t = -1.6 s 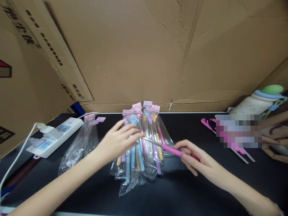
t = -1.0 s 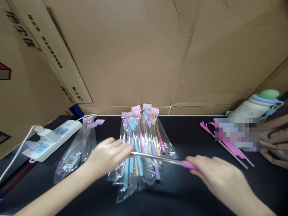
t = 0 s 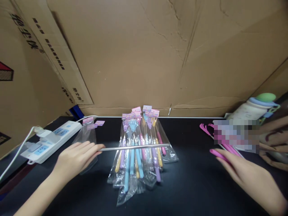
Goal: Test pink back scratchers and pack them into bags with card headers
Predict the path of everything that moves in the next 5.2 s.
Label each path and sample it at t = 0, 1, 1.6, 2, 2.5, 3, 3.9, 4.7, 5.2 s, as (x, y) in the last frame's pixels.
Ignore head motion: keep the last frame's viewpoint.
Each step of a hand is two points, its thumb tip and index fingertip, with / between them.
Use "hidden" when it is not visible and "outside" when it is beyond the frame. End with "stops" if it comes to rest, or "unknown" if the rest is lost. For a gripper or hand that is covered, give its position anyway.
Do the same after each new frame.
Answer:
pink-claw metal back scratcher: (122, 148) (145, 159) (196, 142) (202, 137) (207, 138) stops
pink handle grip: (223, 179) (214, 141) stops
purple-claw metal back scratcher: (152, 137) (152, 137) (152, 137) (152, 137) (152, 137) (158, 134) (141, 126) (153, 148) (170, 149)
purple handle grip: (156, 167) (156, 167) (156, 167) (156, 167) (156, 167) (160, 164) (162, 152) (182, 169) (205, 160)
clear plastic bag: (155, 156) (155, 156) (155, 156) (155, 156) (155, 156) (159, 153) (150, 137) (131, 146) (118, 151)
white-backed header card: hidden hidden hidden hidden hidden hidden (123, 105) (118, 113) (108, 132)
left hand: (99, 149)/(101, 147) (166, 170)/(164, 152) (132, 155)/(137, 157) (129, 149)/(131, 151) (144, 159)/(149, 149) (148, 153)/(151, 141) (144, 129)/(144, 126) (119, 120)/(125, 122) (105, 125)/(100, 127)

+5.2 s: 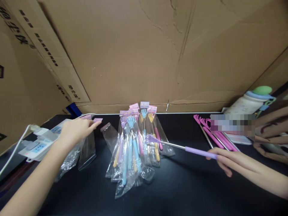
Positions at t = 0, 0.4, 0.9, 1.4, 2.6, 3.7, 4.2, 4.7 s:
purple-claw metal back scratcher: (167, 143) (133, 141) (128, 173) (112, 153) (197, 132) (192, 131) stops
purple handle grip: (201, 153) (170, 146) (167, 181) (219, 148) (207, 141) stops
clear plastic bag: (116, 147) (116, 147) (116, 147) (116, 147) (113, 164) (156, 149) (161, 151) (161, 152)
white-backed header card: (106, 127) (106, 127) (106, 127) (106, 127) hidden (145, 135) (150, 132) (149, 133)
left hand: (103, 122)/(97, 124) (147, 141)/(148, 141) (161, 176)/(148, 175) (116, 154)/(116, 153) (110, 127)/(110, 123) (150, 137)/(157, 124) (151, 141)/(157, 122) (151, 138)/(155, 126)
right hand: (218, 156)/(207, 156) (182, 151)/(177, 150) (171, 180)/(166, 175) (216, 148)/(215, 143) (202, 146)/(201, 142) (149, 139)/(144, 128) (155, 133)/(156, 133) (151, 135)/(151, 130)

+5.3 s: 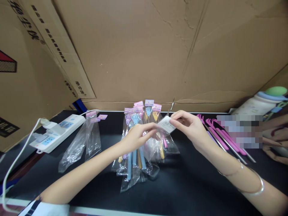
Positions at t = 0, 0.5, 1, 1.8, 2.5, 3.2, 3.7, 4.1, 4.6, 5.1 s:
clear plastic bag: (153, 147) (148, 137) (146, 135) (75, 119) (91, 126) (98, 144) (106, 147) stops
white-backed header card: (166, 125) (179, 115) (169, 124) (136, 118) (123, 116) (113, 127) stops
clear plastic bag: (76, 145) (76, 145) (76, 145) (76, 145) (76, 145) (76, 146) (84, 145) (75, 147) (84, 147) (89, 148)
left hand: (157, 131)/(164, 131) (137, 115)/(145, 114) (135, 121)/(142, 116) (71, 145)/(84, 134) (90, 132)/(91, 121) (91, 119)/(88, 117) (89, 112)/(89, 111) (93, 117)/(92, 117) stops
right hand: (169, 122)/(171, 123) (183, 111)/(182, 111) (156, 108)/(153, 107) (128, 92)/(127, 91) (114, 115)/(113, 112) (105, 125)/(104, 122) (109, 139)/(105, 133) (94, 117)/(96, 113) (94, 118)/(92, 118) (91, 116)/(90, 114)

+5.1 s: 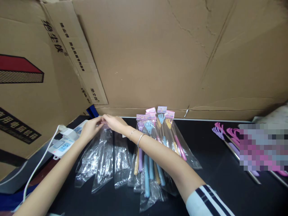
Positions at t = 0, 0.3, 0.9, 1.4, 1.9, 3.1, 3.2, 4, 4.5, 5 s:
clear plastic bag: (122, 159) (122, 159) (122, 159) (122, 159) (109, 154) (125, 159) stops
clear plastic bag: (104, 158) (97, 161) (98, 158) (98, 160) (104, 158) stops
pink header card: (104, 122) (107, 122) (120, 116) (124, 123) stops
pink-claw metal back scratcher: hidden hidden hidden hidden (171, 131) (177, 131) (177, 131) (210, 128) (153, 130) (149, 133)
pink handle grip: (181, 149) (181, 149) (181, 149) (181, 149) (181, 149) (188, 150) (188, 150) (257, 136) (191, 156) (187, 154)
clear plastic bag: (187, 151) (187, 151) (187, 151) (187, 151) (187, 151) (186, 146) (186, 146) (233, 134) (169, 143) (162, 138)
pink header card: hidden hidden hidden hidden hidden hidden hidden hidden (138, 118) (125, 122)
left hand: (105, 123)/(104, 123) (107, 123)/(106, 122) (103, 122)/(102, 118) (110, 131)/(108, 122) (116, 146)/(117, 143) (168, 176)/(174, 162) (169, 175)/(174, 162) (171, 170)/(171, 159) (164, 133)/(165, 137) (159, 134)/(160, 138)
right hand: (104, 124)/(103, 122) (105, 123)/(107, 122) (119, 116)/(120, 112) (123, 120)/(123, 116) (174, 133)/(173, 133) (191, 161)/(197, 163) (193, 159)/(197, 163) (286, 141)/(277, 146) (208, 162)/(202, 157) (194, 160)/(189, 155)

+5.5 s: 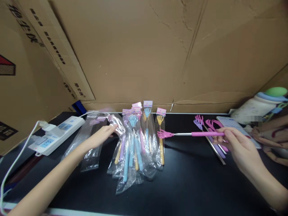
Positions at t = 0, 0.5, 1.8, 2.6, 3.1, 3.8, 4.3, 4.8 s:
pink-claw metal back scratcher: (178, 134) (153, 125) (115, 148) (171, 150) (193, 139) (205, 141) stops
pink handle grip: (208, 134) (184, 128) hidden (210, 143) stops
clear plastic bag: (128, 141) (137, 150) (137, 150) (137, 150) (137, 150) (147, 155) (165, 150) (171, 150)
pink header card: (112, 119) hidden (117, 125) (117, 125) (117, 125) (117, 125) hidden hidden
left hand: (118, 125)/(120, 132) (142, 132)/(144, 120) (104, 152)/(104, 151) (164, 144)/(168, 147) (156, 134)/(159, 132) (148, 149)/(145, 149) (135, 141)/(133, 139) (130, 138)/(126, 138)
right hand: (224, 131)/(218, 132) (200, 128)/(193, 129) unknown

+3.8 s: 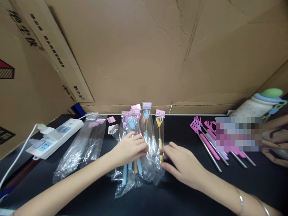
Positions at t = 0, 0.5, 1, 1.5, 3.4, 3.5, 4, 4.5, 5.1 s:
clear plastic bag: (146, 157) (164, 152) (170, 152) (171, 155) (199, 129) (192, 127) (144, 136) (80, 147) (82, 155)
pink header card: (115, 129) hidden hidden hidden (162, 143) (177, 150) (147, 171) (62, 149) (98, 119)
left hand: (147, 151)/(144, 151) (133, 144)/(132, 141) (129, 140)/(125, 140) (124, 130)/(129, 135) (153, 139)/(152, 140) (167, 143)/(164, 146) (141, 164)/(139, 166) (60, 149)/(57, 149) (100, 122)/(99, 123)
right hand: (162, 161)/(164, 158) (194, 149)/(190, 150) (215, 150)/(212, 150) (211, 158)/(206, 156) (244, 155)/(239, 156) (234, 155)/(230, 155) (157, 152)/(159, 145) (86, 150)/(97, 140) (128, 171)/(120, 164)

